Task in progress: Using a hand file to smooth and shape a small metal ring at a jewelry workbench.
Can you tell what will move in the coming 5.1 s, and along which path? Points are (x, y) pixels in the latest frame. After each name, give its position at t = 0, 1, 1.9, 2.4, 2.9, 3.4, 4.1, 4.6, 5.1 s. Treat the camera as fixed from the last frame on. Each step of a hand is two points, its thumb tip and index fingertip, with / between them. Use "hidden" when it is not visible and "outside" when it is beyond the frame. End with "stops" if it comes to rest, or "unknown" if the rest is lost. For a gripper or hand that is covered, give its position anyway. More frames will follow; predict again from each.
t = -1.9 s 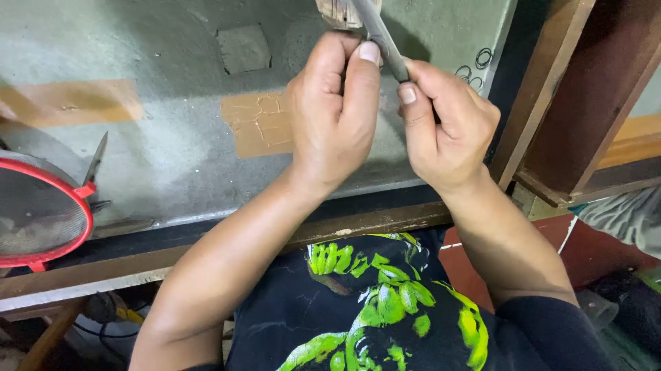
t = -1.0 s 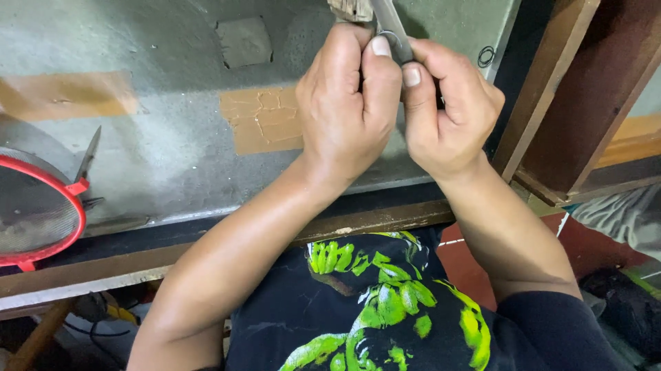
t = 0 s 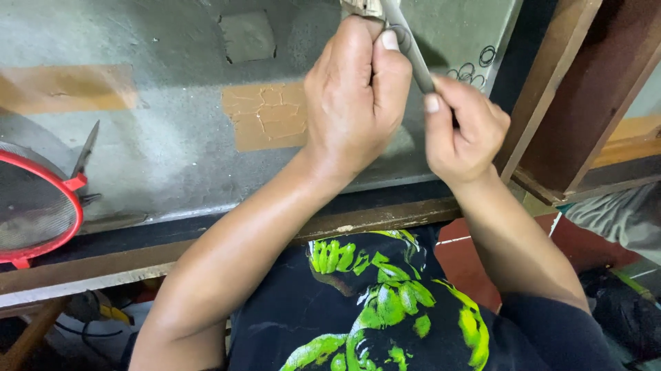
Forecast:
metal hand file: (406, 39) (413, 40) (432, 63) (419, 77) (409, 56) (401, 35) (390, 10) (400, 7) (411, 9)
small dark metal ring: (399, 38) (398, 37) (383, 34) (383, 32) stops
left hand: (387, 43)/(379, 55) (384, 41)/(382, 50) (382, 36)/(390, 65) (379, 33)/(385, 62) (382, 33)/(381, 58) (382, 24)/(382, 62) (382, 29)/(377, 57) (383, 23)/(379, 56) (382, 24)/(381, 58)
right hand: (434, 98)/(429, 77) (441, 96)/(435, 76) (449, 130)/(459, 104) (443, 135)/(447, 108) (442, 112)/(440, 88) (435, 100)/(436, 75) (419, 58)/(418, 24) (417, 48)/(425, 10) (426, 44)/(431, 4)

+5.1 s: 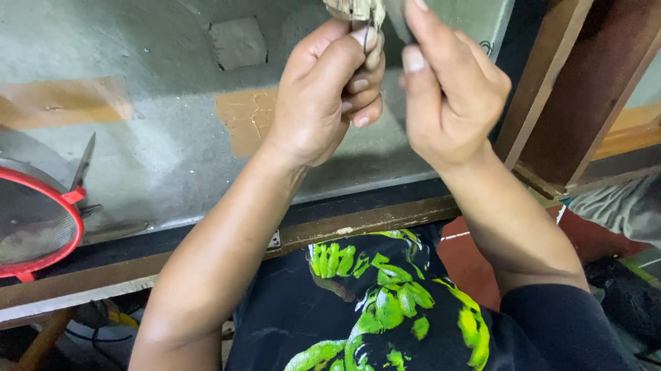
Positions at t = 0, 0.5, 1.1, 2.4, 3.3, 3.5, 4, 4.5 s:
metal hand file: (398, 16) (449, 14) (539, 146) (514, 205) (508, 162) (469, 164) (469, 149) (461, 132)
small dark metal ring: (368, 37) (385, 67) (428, 222) (434, 258) (439, 249) (426, 224) (415, 209) (395, 204)
left hand: (369, 33)/(369, 67) (383, 66)/(387, 87) (427, 223)/(448, 206) (437, 269)/(436, 259) (445, 266)/(436, 259) (430, 244)/(430, 219) (405, 202)/(420, 190) (398, 202)/(415, 199)
right hand: (415, 50)/(417, 11) (443, 72)/(450, 15) (432, 225)/(443, 211) (451, 250)/(442, 235) (458, 226)/(437, 216) (449, 209)/(435, 203) (448, 209)/(429, 193) (440, 207)/(430, 185)

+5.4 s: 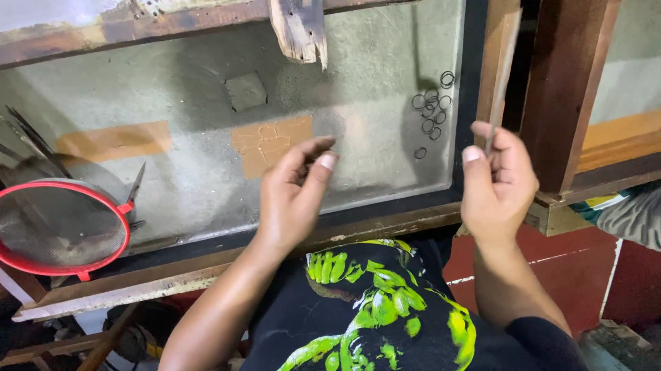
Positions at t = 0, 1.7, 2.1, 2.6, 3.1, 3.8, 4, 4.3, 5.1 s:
metal hand file: (500, 88) (419, 125) (384, 118) (341, 163) (329, 200) (344, 214) (329, 228) (313, 230) (324, 185)
small dark metal ring: hidden hidden (365, 175) (352, 197) (352, 200) (352, 204) (352, 205) (350, 198) hidden
left hand: (327, 157)/(330, 137) outside/(233, 8) (351, 179)/(351, 164) (337, 200)/(343, 197) (329, 207)/(342, 211) (337, 210)/(343, 214) (338, 205)/(342, 216) (339, 196)/(341, 213) (338, 182)/(347, 190)
right hand: (476, 148)/(477, 125) (422, 176)/(425, 161) (372, 178)/(382, 164) (371, 198)/(377, 182) (358, 213)/(360, 196) (365, 205)/(366, 201) (363, 211)/(365, 206) (361, 211)/(359, 205) (368, 176)/(361, 178)

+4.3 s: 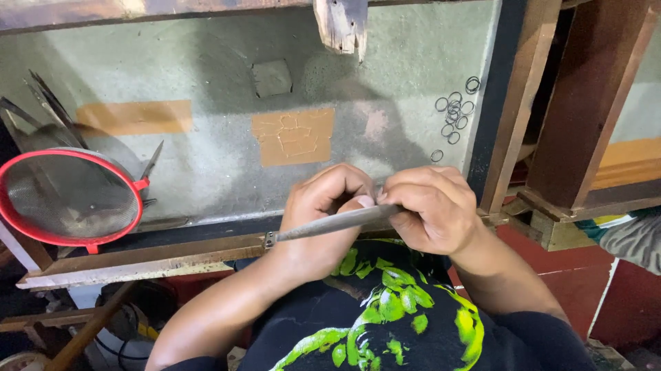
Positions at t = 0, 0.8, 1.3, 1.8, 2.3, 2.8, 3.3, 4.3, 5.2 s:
metal hand file: (336, 223) (347, 179) (339, 108) (386, 60) (388, 87) (387, 94) (384, 93) (386, 102) (385, 88)
small dark metal ring: (376, 194) hidden hidden (365, 85) (363, 74) (362, 77) (361, 71) (360, 68) (355, 66)
left hand: (366, 191)/(366, 208) (364, 177)/(372, 186) (374, 141)/(375, 141) (368, 83)/(378, 91) (365, 75)/(369, 91) (360, 77)/(350, 98) (356, 72)/(347, 94) (352, 67)/(356, 90) (356, 68)/(357, 83)
right hand: (387, 208)/(384, 202) (392, 174)/(386, 175) (381, 144)/(383, 141) (412, 120)/(402, 111) (417, 135)/(413, 110) (419, 147)/(420, 125) (415, 145)/(417, 123) (414, 151)/(416, 130) (415, 141)/(416, 117)

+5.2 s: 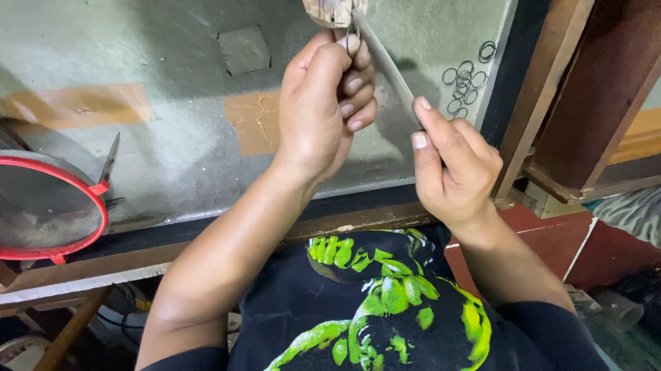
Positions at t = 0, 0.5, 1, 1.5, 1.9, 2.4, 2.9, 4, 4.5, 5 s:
metal hand file: (387, 66) (396, 84) (396, 57) (392, 73) (397, 50) (384, 33) (369, 25) (377, 40) (379, 40) (384, 42)
small dark metal ring: (351, 43) (354, 44) (359, 41) (358, 38) (362, 41) (365, 40) (363, 44) (366, 43) stops
right hand: (422, 131)/(425, 105) (428, 142)/(424, 113) (424, 131)/(428, 106) (429, 137)/(432, 119) (427, 119)/(431, 96) (415, 94)/(417, 68) (405, 85)/(406, 59) (414, 105)/(415, 81) (413, 104)/(417, 80) (416, 108)/(420, 84)

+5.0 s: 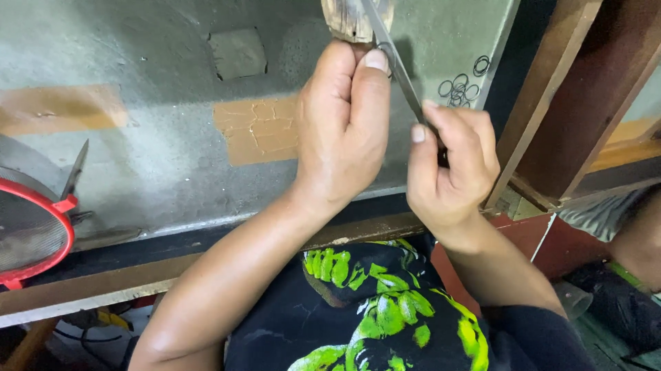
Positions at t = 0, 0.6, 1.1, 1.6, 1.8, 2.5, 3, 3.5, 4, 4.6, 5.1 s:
metal hand file: (393, 58) (381, 40) (383, 41) (382, 41) (399, 43) (391, 51) (401, 45) (449, 24) outside (407, 24) (394, 66)
small dark metal ring: (385, 58) (383, 58) (383, 56) (384, 55) (382, 58) (384, 55) (388, 36) (397, 46) (391, 63) (378, 46) (373, 48)
left hand: (371, 61)/(365, 89) (370, 59)/(366, 89) (371, 58)/(364, 90) (372, 58)/(363, 90) (370, 57)/(358, 94) (371, 58)/(361, 93) (365, 60)/(382, 82) (388, 55)/(374, 81) (386, 79)/(388, 70) (375, 52)/(396, 84) (373, 58)/(386, 87)
right hand: (423, 126)/(430, 102) (413, 102)/(418, 76) (413, 102)/(418, 77) (408, 93)/(413, 66) (417, 101)/(427, 75) (414, 105)/(421, 84) (417, 104)/(427, 77) (436, 97)/(440, 73) (408, 68)/(407, 77) (442, 115)/(447, 82) (446, 136)/(442, 114)

